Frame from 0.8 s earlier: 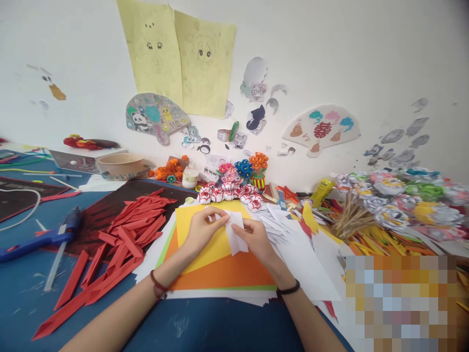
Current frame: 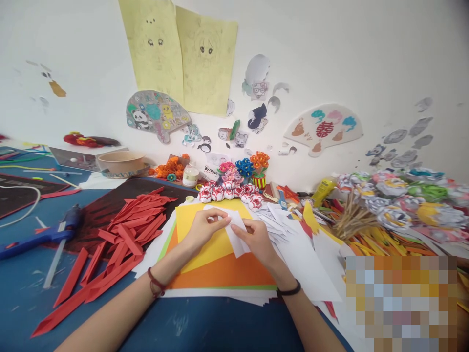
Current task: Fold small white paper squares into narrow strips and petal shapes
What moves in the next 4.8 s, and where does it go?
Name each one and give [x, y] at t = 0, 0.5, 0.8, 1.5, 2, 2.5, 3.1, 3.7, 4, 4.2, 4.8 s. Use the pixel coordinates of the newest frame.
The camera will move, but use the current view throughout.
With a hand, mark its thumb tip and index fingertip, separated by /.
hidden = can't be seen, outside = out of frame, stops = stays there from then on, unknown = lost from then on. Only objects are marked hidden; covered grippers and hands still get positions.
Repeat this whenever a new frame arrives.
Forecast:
small white folded paper: [240, 235] [241, 237] [242, 238] [241, 237] [243, 236] [244, 237] [243, 211] [245, 211] [240, 213] [239, 210] [243, 209]
left hand: [231, 218]/[230, 220] [232, 221]/[229, 223] [232, 219]/[231, 223] [231, 217]/[230, 226] [233, 222]/[224, 232] [232, 221]/[229, 224] [238, 224]/[234, 226] [228, 228]/[237, 226] [227, 228]/[233, 232] [231, 224]/[233, 226] [232, 218]/[232, 222]
right hand: [233, 225]/[242, 237] [235, 225]/[247, 236] [236, 226]/[247, 238] [235, 226]/[245, 238] [236, 224]/[252, 236] [237, 226]/[243, 234] [239, 217]/[239, 226] [241, 223]/[243, 229] [238, 226]/[239, 232] [237, 224]/[236, 230] [234, 225]/[232, 222]

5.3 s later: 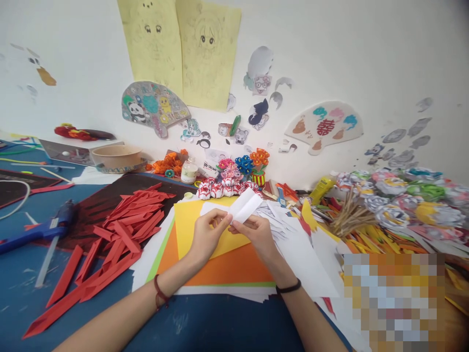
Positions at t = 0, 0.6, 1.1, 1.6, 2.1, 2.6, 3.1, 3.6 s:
small white folded paper: [244, 208] [245, 208] [243, 207] [242, 210] [245, 208] [244, 213] [232, 232] [233, 230]
left hand: [232, 215]/[232, 220] [233, 217]/[233, 223] [231, 217]/[232, 226] [232, 216]/[230, 224] [240, 224]/[234, 233] [236, 221]/[232, 236] [229, 212]/[229, 216] [228, 220]/[230, 218]
right hand: [235, 222]/[231, 219] [235, 222]/[232, 220] [234, 221]/[230, 220] [237, 223]/[235, 224] [239, 221]/[240, 225] [240, 219]/[239, 226] [232, 229]/[228, 231] [233, 226]/[229, 231]

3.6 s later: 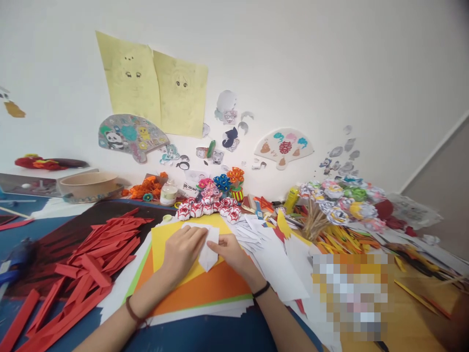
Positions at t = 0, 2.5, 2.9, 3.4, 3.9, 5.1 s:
small white folded paper: [209, 247] [214, 252] [215, 253] [219, 253] [219, 253] [216, 227]
left hand: [204, 238]/[206, 236] [211, 237]/[205, 245] [207, 236]/[204, 244] [212, 239]/[204, 251] [211, 240]/[209, 247] [214, 239]/[208, 246]
right hand: [208, 243]/[206, 249] [209, 243]/[216, 253] [210, 247]/[216, 255] [212, 246]/[218, 255] [212, 246]/[217, 255] [219, 233]/[218, 245]

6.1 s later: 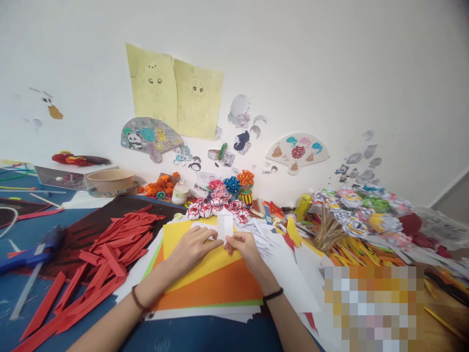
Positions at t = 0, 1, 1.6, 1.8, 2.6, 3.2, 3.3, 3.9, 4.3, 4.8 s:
small white folded paper: [225, 227] [229, 228] [229, 230] [230, 229] [228, 229] [229, 229] [230, 228] [223, 237] [219, 252] [218, 253]
left hand: [213, 242]/[222, 242] [219, 234]/[218, 241] [219, 235]/[216, 242] [218, 235]/[216, 243] [217, 233]/[217, 242] [223, 240]/[218, 253] [221, 237]/[217, 252] [214, 233]/[209, 243] [212, 233]/[209, 245] [214, 241]/[201, 252]
right hand: [226, 236]/[225, 247] [220, 242]/[219, 245] [219, 241]/[217, 245] [221, 238]/[218, 246] [221, 241]/[224, 250] [223, 239]/[227, 248] [222, 238]/[225, 248] [232, 230]/[233, 237] [228, 243]/[229, 246] [227, 247]/[230, 250]

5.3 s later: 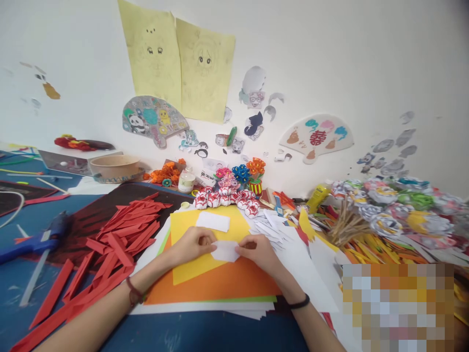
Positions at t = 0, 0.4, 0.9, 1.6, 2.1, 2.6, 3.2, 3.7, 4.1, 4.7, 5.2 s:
left hand: [219, 247]/[215, 249] [217, 248]/[216, 248] [218, 247]/[216, 248] [215, 247]/[219, 252] [218, 253]/[215, 254] [217, 255]/[215, 256] [217, 256]/[213, 259] [216, 257]/[216, 258] [216, 257]/[216, 258] [210, 262]/[217, 259] [213, 243]/[214, 248]
right hand: [235, 249]/[238, 251] [234, 252]/[234, 250] [234, 252]/[235, 249] [235, 249]/[231, 252] [234, 251]/[232, 255] [239, 251]/[234, 253] [234, 253]/[233, 258] [234, 253]/[234, 261] [242, 253]/[235, 262] [245, 256]/[237, 263] [234, 253]/[231, 251]

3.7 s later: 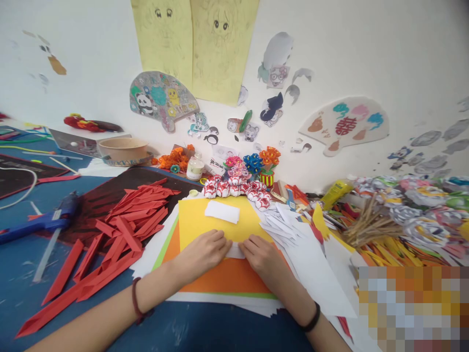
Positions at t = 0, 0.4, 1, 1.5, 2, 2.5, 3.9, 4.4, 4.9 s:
small white folded paper: [235, 250] [235, 251] [235, 250] [232, 252] [238, 258] [238, 261] [244, 230] [234, 246] [235, 249]
left hand: [225, 249]/[224, 250] [225, 250]/[225, 250] [219, 254]/[226, 251] [222, 235]/[223, 240] [235, 246]/[231, 251] [234, 249]/[228, 254] [237, 237]/[234, 242] [225, 243]/[222, 243] [228, 242]/[227, 241]
right hand: [244, 247]/[244, 254] [253, 248]/[245, 255] [256, 250]/[247, 257] [244, 247]/[241, 245] [243, 248]/[246, 258] [242, 254]/[243, 259] [243, 243]/[241, 245] [248, 247]/[249, 250] [247, 248]/[247, 249]

